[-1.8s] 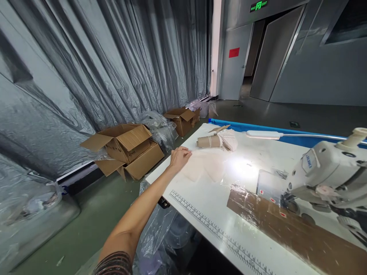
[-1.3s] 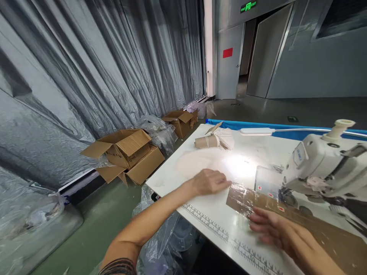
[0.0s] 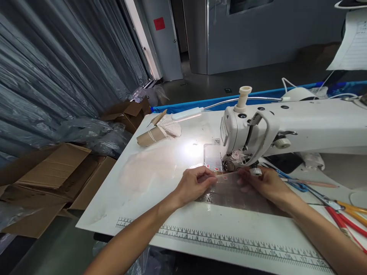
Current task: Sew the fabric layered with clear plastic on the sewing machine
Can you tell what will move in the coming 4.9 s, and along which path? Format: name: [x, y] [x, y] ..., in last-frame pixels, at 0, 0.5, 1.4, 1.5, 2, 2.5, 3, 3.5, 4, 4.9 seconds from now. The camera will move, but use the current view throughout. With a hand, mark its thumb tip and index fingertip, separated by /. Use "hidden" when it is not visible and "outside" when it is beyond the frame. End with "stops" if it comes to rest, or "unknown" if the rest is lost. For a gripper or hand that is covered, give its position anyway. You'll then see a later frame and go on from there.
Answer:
sheer pale pink fabric piece: [228, 191] [226, 186] [228, 176] [227, 170] [217, 184] [214, 185] [214, 185] [214, 185] [214, 186] [221, 184]
left hand: [219, 181]/[215, 182] [211, 169]/[203, 173] [217, 168]/[218, 166] [216, 160]/[216, 161] [209, 164]/[210, 171] [206, 182]/[202, 165] [205, 181]/[201, 167] [207, 181]/[201, 166] [206, 182]/[201, 167] [225, 181]/[223, 176]
right hand: [237, 171]/[239, 178] [241, 172]/[242, 175] [246, 168]/[254, 175] [247, 170]/[253, 174] [219, 190]/[220, 186] [234, 194]/[223, 184] [237, 195]/[224, 184] [237, 194]/[223, 183] [240, 204]/[224, 198] [237, 199]/[224, 193]

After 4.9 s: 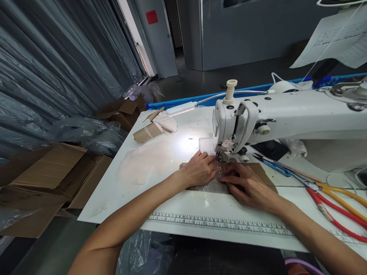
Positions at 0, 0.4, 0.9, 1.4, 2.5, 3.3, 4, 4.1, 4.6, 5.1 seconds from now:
sheer pale pink fabric piece: [214, 174] [214, 174] [213, 173] [214, 174] [214, 174] [214, 172] [212, 166] stops
left hand: [218, 171]/[217, 167] [216, 167]/[215, 160] [215, 167]/[216, 158] [215, 168]/[217, 158] [217, 169]/[215, 159] [216, 178]/[217, 170] [212, 165]/[211, 155] [211, 163]/[210, 155] [215, 181]/[215, 181] [214, 183]/[216, 181]
right hand: [229, 186]/[218, 181] [228, 182]/[217, 175] [227, 179]/[217, 172] [228, 180]/[218, 173] [228, 181]/[218, 174] [228, 182]/[218, 170] [233, 175]/[224, 160] [236, 172]/[226, 162] [234, 161]/[231, 165] [228, 173]/[219, 166]

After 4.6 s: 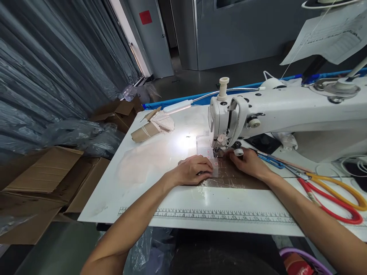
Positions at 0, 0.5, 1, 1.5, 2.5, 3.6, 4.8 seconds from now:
sheer pale pink fabric piece: [209, 160] [209, 161] [209, 160] [208, 160] [206, 151] [205, 146] [204, 144]
left hand: [212, 176]/[212, 176] [211, 178]/[213, 176] [212, 176]/[212, 177] [211, 179]/[214, 179] [208, 178]/[215, 168] [210, 168]/[213, 157] [210, 167]/[214, 157]
right hand: [230, 156]/[227, 160] [224, 168]/[216, 161] [224, 169]/[215, 164] [224, 170]/[215, 166] [223, 170]/[214, 162] [232, 152]/[227, 156] [229, 157]/[227, 160]

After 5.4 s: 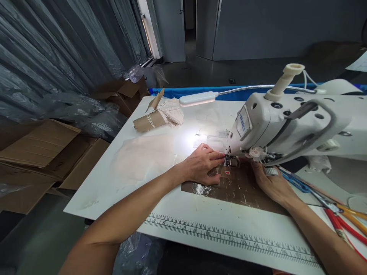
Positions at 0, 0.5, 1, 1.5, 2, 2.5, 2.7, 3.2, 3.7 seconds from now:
sheer pale pink fabric piece: [217, 148] [217, 149] [217, 148] [215, 148] [203, 142] [210, 153] [214, 157] [212, 159] [208, 154]
left hand: [221, 176]/[226, 164] [221, 176]/[226, 166] [222, 175]/[227, 164] [222, 170]/[216, 159] [208, 137]/[206, 132] [214, 155]/[207, 153] [214, 161]/[210, 161] [211, 155]/[214, 149] [201, 147]/[205, 140]
right hand: [250, 164]/[245, 170] [250, 164]/[243, 167] [243, 171]/[240, 163] [253, 165]/[249, 163] [252, 164]/[250, 168] unknown

